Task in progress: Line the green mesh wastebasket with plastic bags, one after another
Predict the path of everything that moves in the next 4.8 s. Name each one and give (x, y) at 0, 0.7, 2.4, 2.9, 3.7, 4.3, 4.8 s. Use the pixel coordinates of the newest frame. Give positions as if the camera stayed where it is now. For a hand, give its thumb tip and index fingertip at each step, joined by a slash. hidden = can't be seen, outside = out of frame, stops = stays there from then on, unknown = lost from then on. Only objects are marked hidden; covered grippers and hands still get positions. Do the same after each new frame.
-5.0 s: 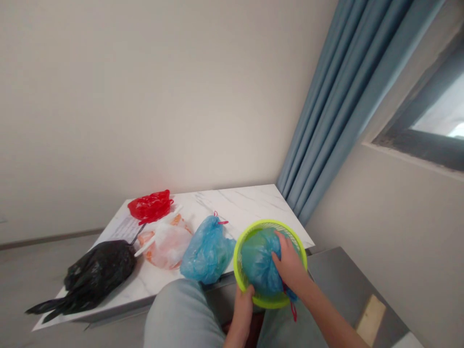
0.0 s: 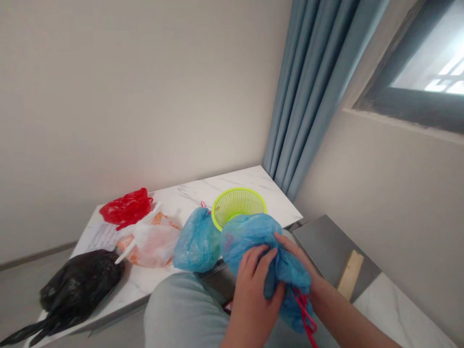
empty blue drawstring plastic bag: (265, 259) (255, 293) (252, 268) (244, 278) (260, 294) (265, 280) (248, 260)
left hand: (275, 280)/(275, 253) (250, 279)/(249, 272) (193, 279)/(195, 272) (219, 277)/(222, 278) (212, 285)/(209, 274) (202, 291)/(199, 267) (170, 274)/(180, 257)

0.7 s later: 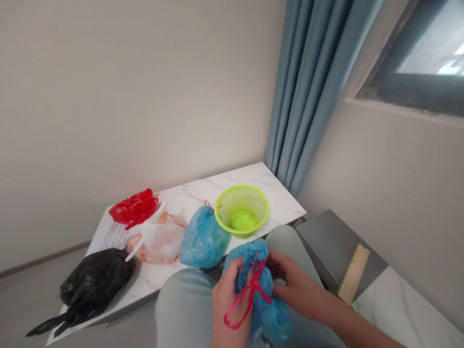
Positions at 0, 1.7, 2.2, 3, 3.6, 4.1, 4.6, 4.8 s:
empty blue drawstring plastic bag: (257, 288) (254, 264) (246, 274) (262, 289) (267, 275) (249, 256) (245, 206) (239, 214)
left hand: (252, 274)/(251, 268) (198, 274)/(200, 268) (221, 272)/(225, 274) (215, 280)/(213, 270) (207, 286)/(204, 263) (174, 270)/(184, 254) unknown
right hand: (262, 290)/(254, 270) (316, 231)/(303, 219) (272, 294)/(259, 253) (278, 247)/(285, 265) (307, 231)/(308, 238) (321, 195)/(304, 193) (311, 170)/(305, 165) (291, 192)/(292, 185)

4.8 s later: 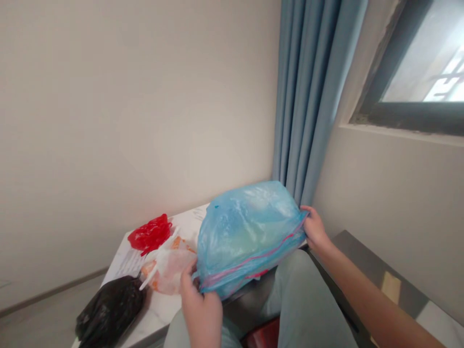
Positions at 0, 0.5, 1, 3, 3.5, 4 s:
empty blue drawstring plastic bag: (249, 238) (238, 241) (242, 243) (251, 234) stops
left hand: (210, 281)/(197, 258) (224, 269)/(213, 250) (224, 246)/(226, 244) (233, 230)/(233, 233) (223, 233)/(224, 223) (228, 248)/(227, 242)
right hand: (298, 214)/(299, 206) (256, 229)/(249, 212) (257, 232)/(257, 234) (265, 215)/(267, 219) (275, 216)/(272, 215) (279, 241)/(279, 243)

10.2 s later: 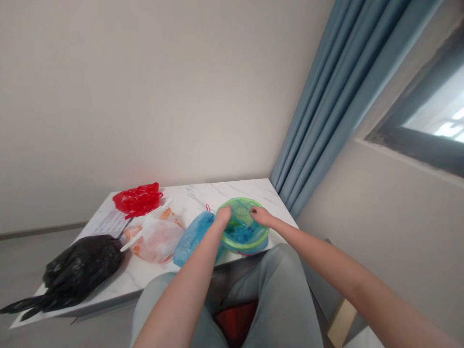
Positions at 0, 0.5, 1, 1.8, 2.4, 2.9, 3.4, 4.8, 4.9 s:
green mesh wastebasket: (243, 225) (242, 227) (246, 226) (244, 221) (242, 219) (242, 220) (240, 215) (237, 207) (237, 207)
empty blue drawstring plastic bag: (243, 229) (242, 230) (245, 229) (242, 220) (240, 220) (239, 221) (238, 218) (233, 214) (234, 215)
right hand: (250, 213)/(249, 210) (266, 218)/(267, 207) (256, 197)/(255, 202) (253, 199)/(255, 202) (269, 196)/(265, 199) (264, 199)/(256, 206) unknown

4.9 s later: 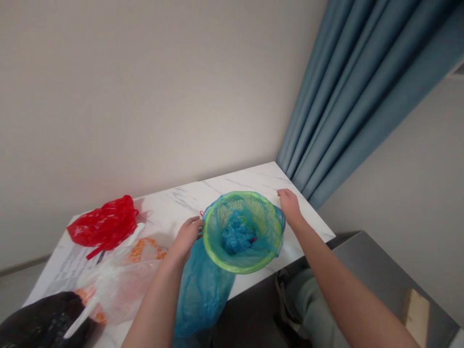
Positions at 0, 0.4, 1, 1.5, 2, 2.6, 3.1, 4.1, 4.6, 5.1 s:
left hand: (205, 221)/(205, 219) (211, 225)/(207, 228) (206, 212)/(204, 213) (205, 211)/(207, 218) (211, 213)/(210, 206) (212, 231)/(216, 234) (207, 224)/(207, 233) (203, 227)/(206, 223) (204, 219)/(200, 220) (196, 217)/(194, 221)
right hand: (279, 193)/(275, 195) (278, 200)/(274, 206) (264, 202)/(262, 206) (270, 197)/(266, 193) (273, 204)/(270, 201) (271, 199)/(268, 204) (271, 202)/(272, 205) (267, 205)/(266, 207) unknown

